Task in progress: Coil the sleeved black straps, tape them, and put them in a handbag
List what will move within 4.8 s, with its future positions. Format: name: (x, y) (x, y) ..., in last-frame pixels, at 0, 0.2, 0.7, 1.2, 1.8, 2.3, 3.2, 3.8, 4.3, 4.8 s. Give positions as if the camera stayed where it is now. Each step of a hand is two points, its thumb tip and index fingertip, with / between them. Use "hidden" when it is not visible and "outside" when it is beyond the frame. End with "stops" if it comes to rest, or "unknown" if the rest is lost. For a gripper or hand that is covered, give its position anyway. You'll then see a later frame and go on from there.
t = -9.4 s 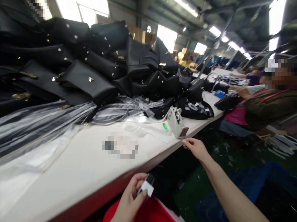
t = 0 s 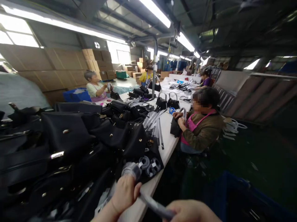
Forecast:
sleeved black strap: (133, 174) (128, 166) (154, 171) (133, 159) (153, 173) (149, 166) (134, 198) (109, 183) (106, 187) (102, 217)
black cloth: (148, 173) (148, 173) (148, 173) (148, 173) (148, 173) (148, 173) (143, 175) (148, 156) (146, 152) (140, 178)
coiled strap with white tape: hidden hidden hidden hidden hidden hidden (129, 169) (139, 151) (128, 141) (124, 157)
coiled strap with white tape: hidden hidden hidden hidden hidden hidden (144, 163) (137, 163) (134, 158) (134, 194)
left hand: (139, 181)/(137, 176) (139, 178)/(132, 166) (151, 173)/(148, 190) (123, 155)/(133, 151) (155, 171)/(157, 183) (139, 163)/(146, 163) (133, 183)/(131, 188) (112, 162)/(116, 166) (109, 165)/(110, 169) (102, 190)/(106, 195)
right hand: (164, 221)/(162, 221) (163, 192)/(162, 196) (177, 167)/(175, 167) (156, 170)/(158, 175) (156, 168)/(160, 168) (149, 162)/(147, 169) (153, 163)/(154, 158) (155, 124)/(154, 125) (165, 124)/(165, 126) (164, 150)/(164, 149)

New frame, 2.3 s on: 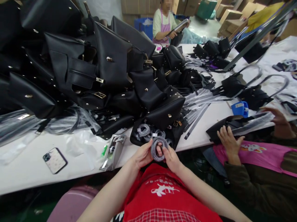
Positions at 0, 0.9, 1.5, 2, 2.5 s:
sleeved black strap: (159, 149) (134, 154) (122, 131) (107, 143) (109, 146)
black cloth: (151, 137) (152, 140) (166, 132) (168, 129) (148, 142)
coiled strap with white tape: hidden (144, 130) (160, 126) (155, 111) (145, 119)
coiled strap with white tape: hidden (159, 136) (151, 136) (149, 135) (134, 156)
left hand: (153, 138)/(159, 144) (140, 143)/(137, 144) (132, 116)/(134, 121) (122, 122)/(122, 126) (117, 129)/(119, 134)
right hand: (162, 147)/(157, 147) (166, 144)/(171, 140) (202, 110)/(198, 110) (224, 126)/(218, 126) (187, 147)/(188, 145)

